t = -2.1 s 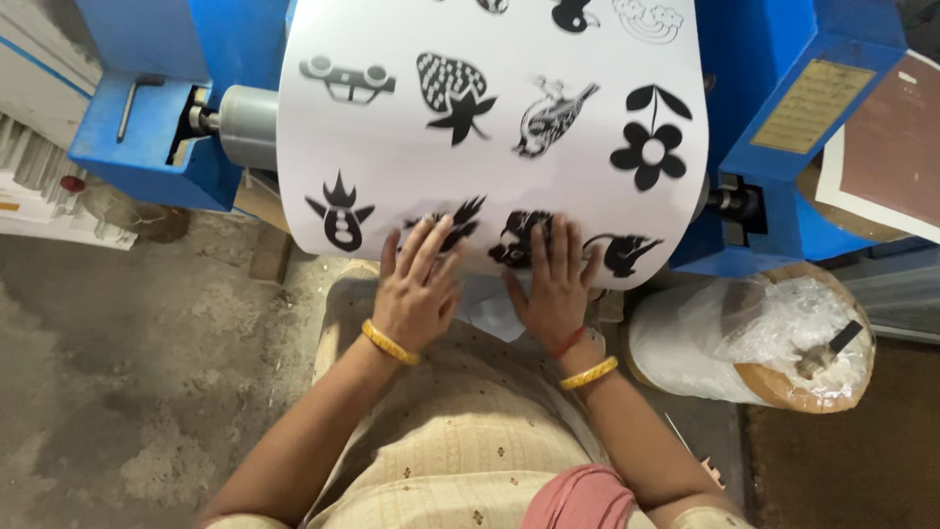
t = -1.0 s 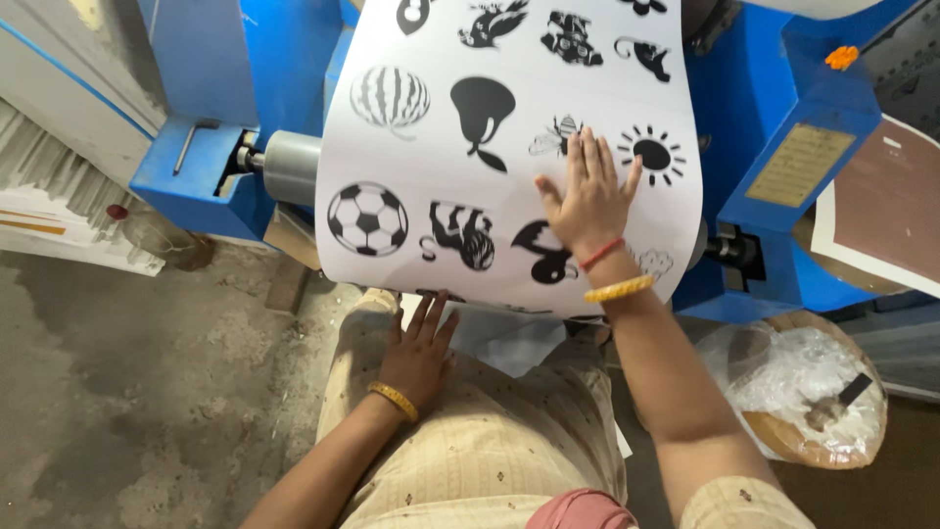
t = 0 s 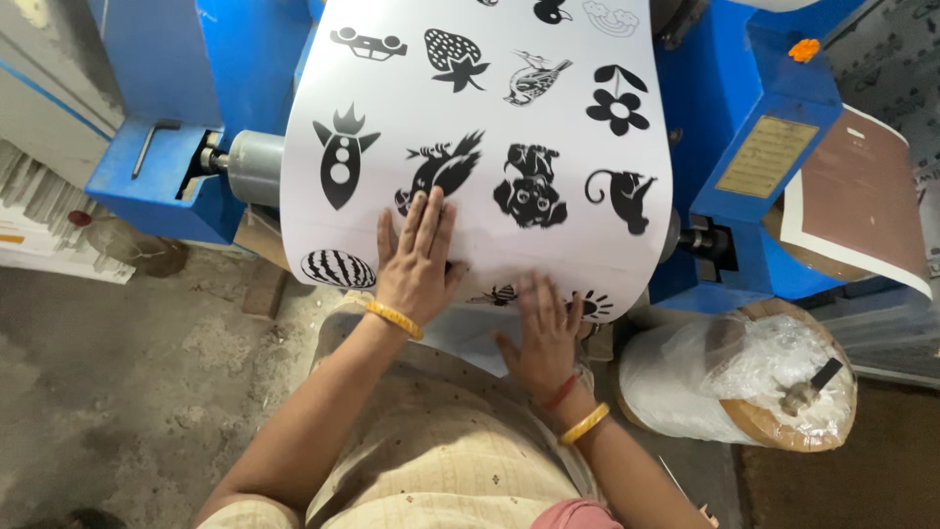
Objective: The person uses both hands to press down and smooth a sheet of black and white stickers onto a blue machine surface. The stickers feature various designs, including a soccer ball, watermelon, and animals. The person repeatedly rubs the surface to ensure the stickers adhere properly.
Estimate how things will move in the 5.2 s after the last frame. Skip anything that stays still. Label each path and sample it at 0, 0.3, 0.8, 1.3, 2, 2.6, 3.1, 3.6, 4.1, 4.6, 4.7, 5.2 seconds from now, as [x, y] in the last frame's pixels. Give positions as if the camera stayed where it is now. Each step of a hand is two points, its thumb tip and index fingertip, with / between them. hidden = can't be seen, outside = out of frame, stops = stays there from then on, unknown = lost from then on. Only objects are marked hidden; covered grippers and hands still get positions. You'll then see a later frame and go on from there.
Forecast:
left hand: [468, 261]/[447, 200] [449, 318]/[442, 264] [448, 311]/[447, 264] [481, 219]/[452, 157] [450, 325]/[437, 278] [488, 200]/[463, 141] [457, 308]/[443, 254] [467, 308]/[458, 258] [478, 240]/[453, 180] [447, 336]/[435, 281] [443, 347]/[435, 290] [478, 238]/[452, 176]
right hand: [492, 327]/[527, 277] [509, 222]/[545, 168] [489, 288]/[522, 239] [489, 355]/[509, 311] [498, 253]/[543, 199] [497, 330]/[521, 286] [512, 237]/[549, 189] [496, 320]/[519, 276] [504, 349]/[518, 312] [513, 202]/[549, 151] [508, 217]/[541, 168] [491, 321]/[519, 274]

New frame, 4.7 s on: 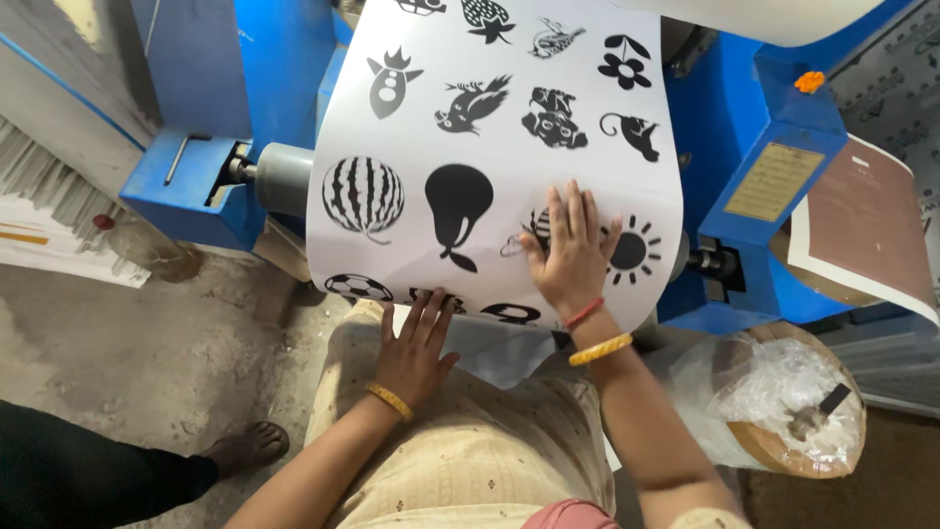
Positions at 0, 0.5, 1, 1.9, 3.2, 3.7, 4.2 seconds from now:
white sheet roll printed with black pictures: [496, 179] [494, 184] [495, 180] [492, 185] [501, 167] [501, 148] [498, 131]
left hand: [455, 358]/[449, 302] [493, 252]/[470, 193] [482, 287]/[461, 230] [485, 267]/[466, 214] [463, 333]/[456, 278] [499, 198]/[478, 136] [488, 219]/[471, 165]
right hand: [521, 234]/[554, 188] [502, 334]/[530, 289] [524, 317]/[549, 274] [510, 347]/[534, 301] [517, 213]/[556, 158] [506, 302]/[532, 259] [512, 300]/[538, 256]

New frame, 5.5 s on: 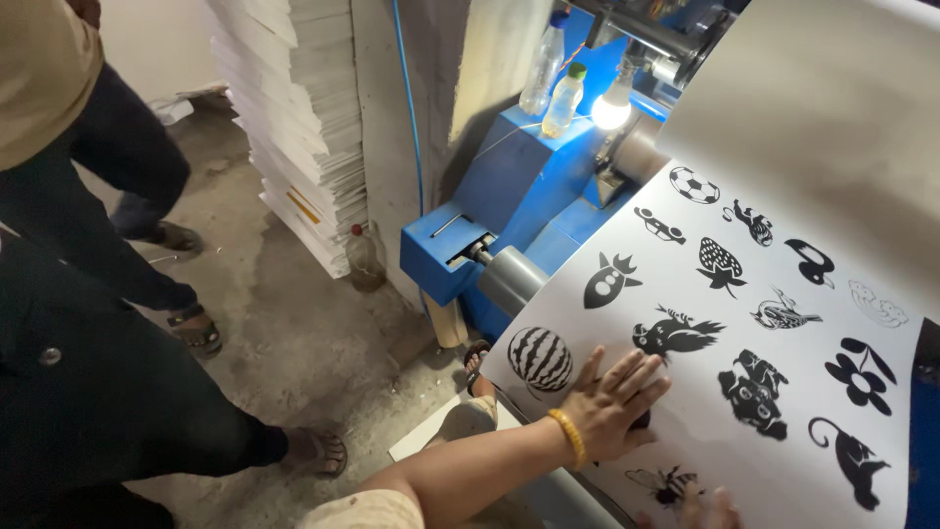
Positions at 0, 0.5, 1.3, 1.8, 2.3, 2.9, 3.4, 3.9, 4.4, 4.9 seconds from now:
white sheet roll printed with black pictures: [727, 353] [717, 344] [680, 290] [685, 375] [684, 375] [673, 373] [678, 375] [685, 374] stops
left hand: [654, 436]/[665, 378] [572, 494]/[596, 442] [649, 337]/[654, 281] [560, 483]/[595, 438] [558, 506]/[591, 474] [646, 407]/[665, 354] [572, 474]/[598, 426] [528, 518]/[562, 474] [634, 421]/[647, 374] [566, 469]/[591, 416]
right hand: [646, 501]/[687, 469] [670, 442]/[725, 416] [602, 469]/[640, 438] [669, 435]/[728, 415] [638, 455]/[701, 434] outside/[614, 509] [674, 476]/[707, 452] [632, 500]/[680, 474] outside/[613, 528] [685, 475]/[738, 452]

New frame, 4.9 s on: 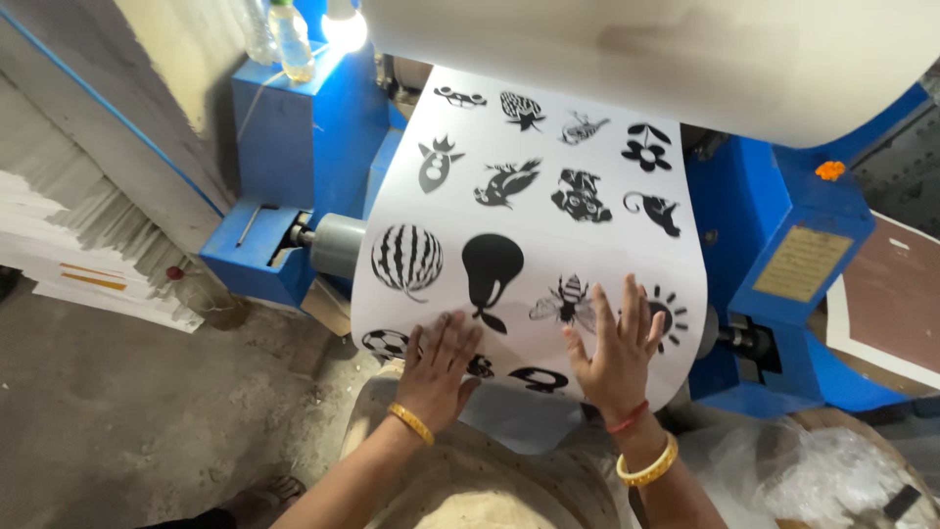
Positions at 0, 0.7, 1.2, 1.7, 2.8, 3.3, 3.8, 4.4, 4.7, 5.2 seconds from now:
left hand: [478, 380]/[475, 326] [477, 400]/[478, 384] [507, 328]/[497, 277] [466, 406]/[477, 359] [515, 287]/[500, 234] [487, 378]/[482, 325] [471, 404]/[477, 364] [505, 316]/[497, 267] [484, 365]/[483, 319] [467, 404]/[474, 361]
right hand: [566, 331]/[595, 290] [530, 370]/[560, 328] [538, 426]/[562, 380] [556, 292]/[596, 246] [523, 434]/[536, 390] [555, 322]/[588, 281] [530, 350]/[564, 309] [524, 430]/[542, 386] [559, 338]/[589, 296] [539, 358]/[570, 316]

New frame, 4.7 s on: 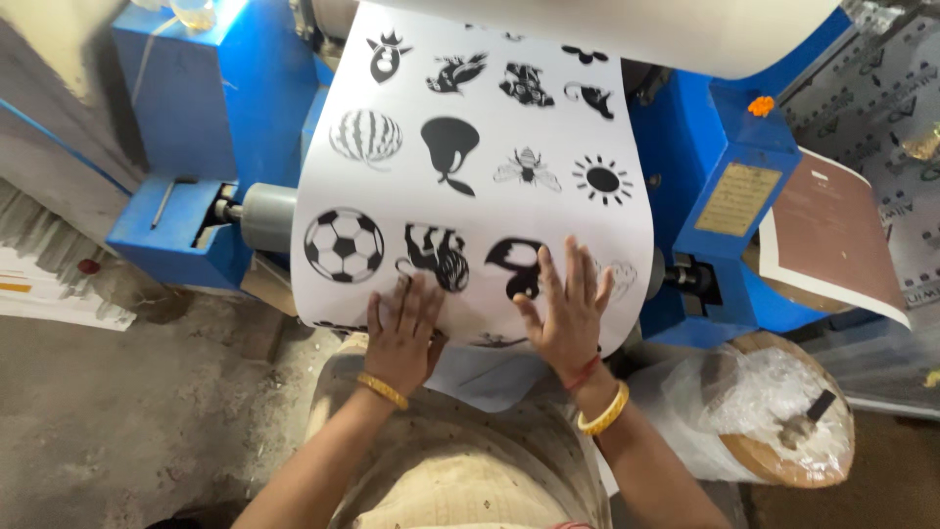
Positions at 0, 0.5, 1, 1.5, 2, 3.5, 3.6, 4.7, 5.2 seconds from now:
left hand: [444, 335]/[437, 288] [431, 376]/[433, 332] [466, 244]/[450, 190] [433, 357]/[434, 308] [439, 371]/[447, 329] [434, 367]/[438, 332] [437, 353]/[442, 318] [421, 377]/[425, 329] [445, 329]/[445, 291]
right hand: [516, 299]/[542, 254] [498, 321]/[525, 276] [508, 359]/[524, 317] [512, 285]/[540, 240] [504, 344]/[528, 301] [497, 275]/[525, 229] [494, 290]/[526, 243] [502, 253]/[528, 210] [489, 329]/[517, 284]

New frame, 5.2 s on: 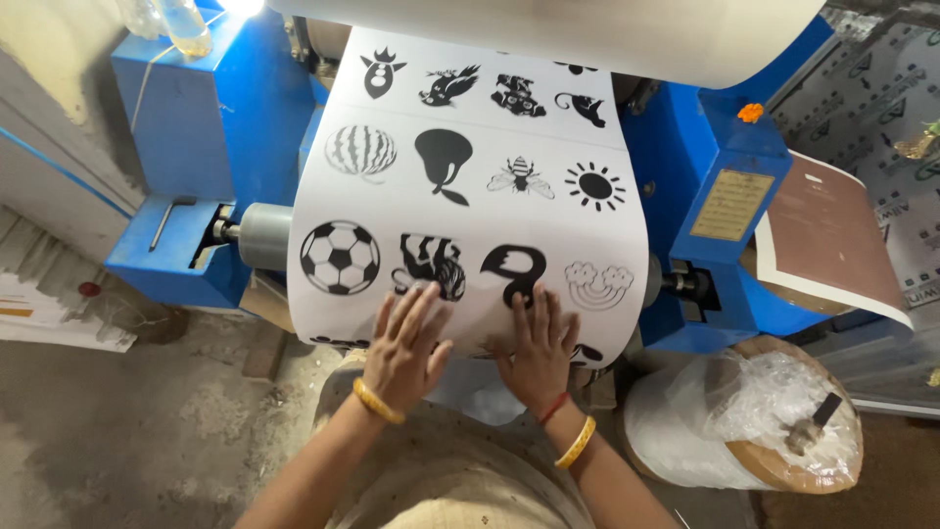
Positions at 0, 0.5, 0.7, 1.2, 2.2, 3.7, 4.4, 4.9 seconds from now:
left hand: [447, 341]/[446, 304] [458, 308]/[441, 260] [446, 347]/[438, 301] [439, 390]/[437, 348] [473, 301]/[456, 249] [465, 252]/[449, 207] [436, 381]/[438, 334] [451, 357]/[448, 321]
right hand: [491, 339]/[519, 293] [499, 388]/[519, 341] [515, 329]/[539, 283] [502, 291]/[527, 245] [522, 296]/[543, 248] [485, 398]/[501, 353] [500, 237]/[524, 190] [487, 319]/[517, 272]

